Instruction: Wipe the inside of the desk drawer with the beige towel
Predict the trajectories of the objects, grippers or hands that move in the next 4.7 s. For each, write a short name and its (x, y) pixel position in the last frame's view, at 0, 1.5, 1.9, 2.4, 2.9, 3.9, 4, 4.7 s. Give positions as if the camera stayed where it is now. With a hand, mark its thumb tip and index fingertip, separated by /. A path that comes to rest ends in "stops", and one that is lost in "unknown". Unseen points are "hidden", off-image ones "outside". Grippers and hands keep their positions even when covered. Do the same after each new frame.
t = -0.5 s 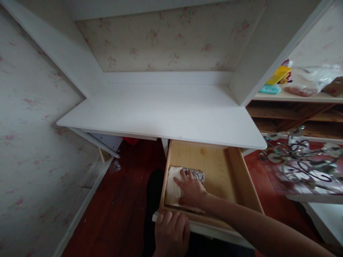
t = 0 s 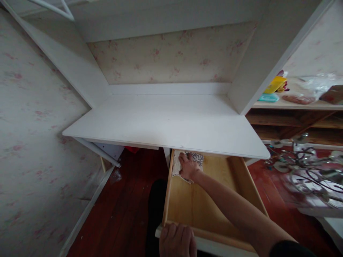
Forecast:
beige towel with patterned edge: (186, 166) (216, 207) (186, 201) (186, 171) (195, 181) (220, 206) (208, 204) (187, 168)
left hand: (186, 230)/(190, 233) (189, 235)/(190, 242) (188, 234)/(189, 241) (185, 231)/(188, 237) (187, 232)/(189, 234) (189, 235)/(190, 241) (188, 233)/(190, 241) (185, 231)/(188, 236)
right hand: (180, 173)/(178, 157) (224, 231)/(206, 200) (185, 224)/(174, 196) (183, 182)/(178, 164) unknown

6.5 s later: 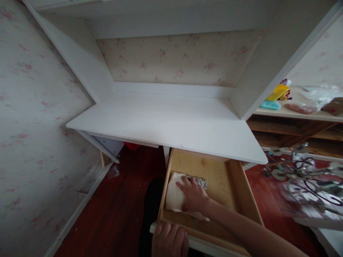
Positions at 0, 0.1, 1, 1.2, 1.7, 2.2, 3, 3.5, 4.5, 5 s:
beige towel with patterned edge: (184, 193) (185, 184) (214, 172) (214, 179) (216, 208) (182, 200) (191, 167) (216, 175) (185, 199) (185, 172)
right hand: (184, 213)/(176, 182) (183, 202)/(176, 174) (215, 184)/(206, 163) (218, 195)/(206, 172) (224, 230)/(207, 199) (181, 222)/(172, 191) (190, 180)/(185, 158) (219, 190)/(209, 167) (186, 221)/(176, 191) (180, 186)/(176, 162)

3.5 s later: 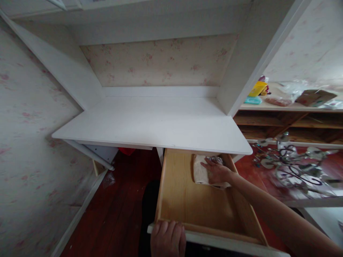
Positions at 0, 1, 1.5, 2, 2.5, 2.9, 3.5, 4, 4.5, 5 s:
beige towel with patterned edge: (209, 170) (182, 197) (180, 171) (189, 166) (210, 180) (213, 202) (186, 171) (188, 166) (179, 171) (181, 160)
right hand: (213, 184)/(203, 163) (184, 218)/(173, 190) (176, 185)/(170, 162) (190, 179)/(184, 158) (213, 195)/(204, 173) (222, 222)/(205, 191) (191, 192)/(182, 172) (188, 171)/(179, 164) (180, 183)/(176, 188) (180, 163)/(181, 165)

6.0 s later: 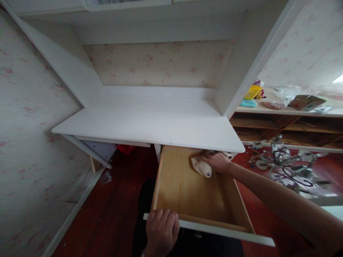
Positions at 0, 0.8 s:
beige towel with patterned edge: (206, 163) (182, 173)
right hand: (210, 162)/(202, 161) (180, 191)/(175, 171)

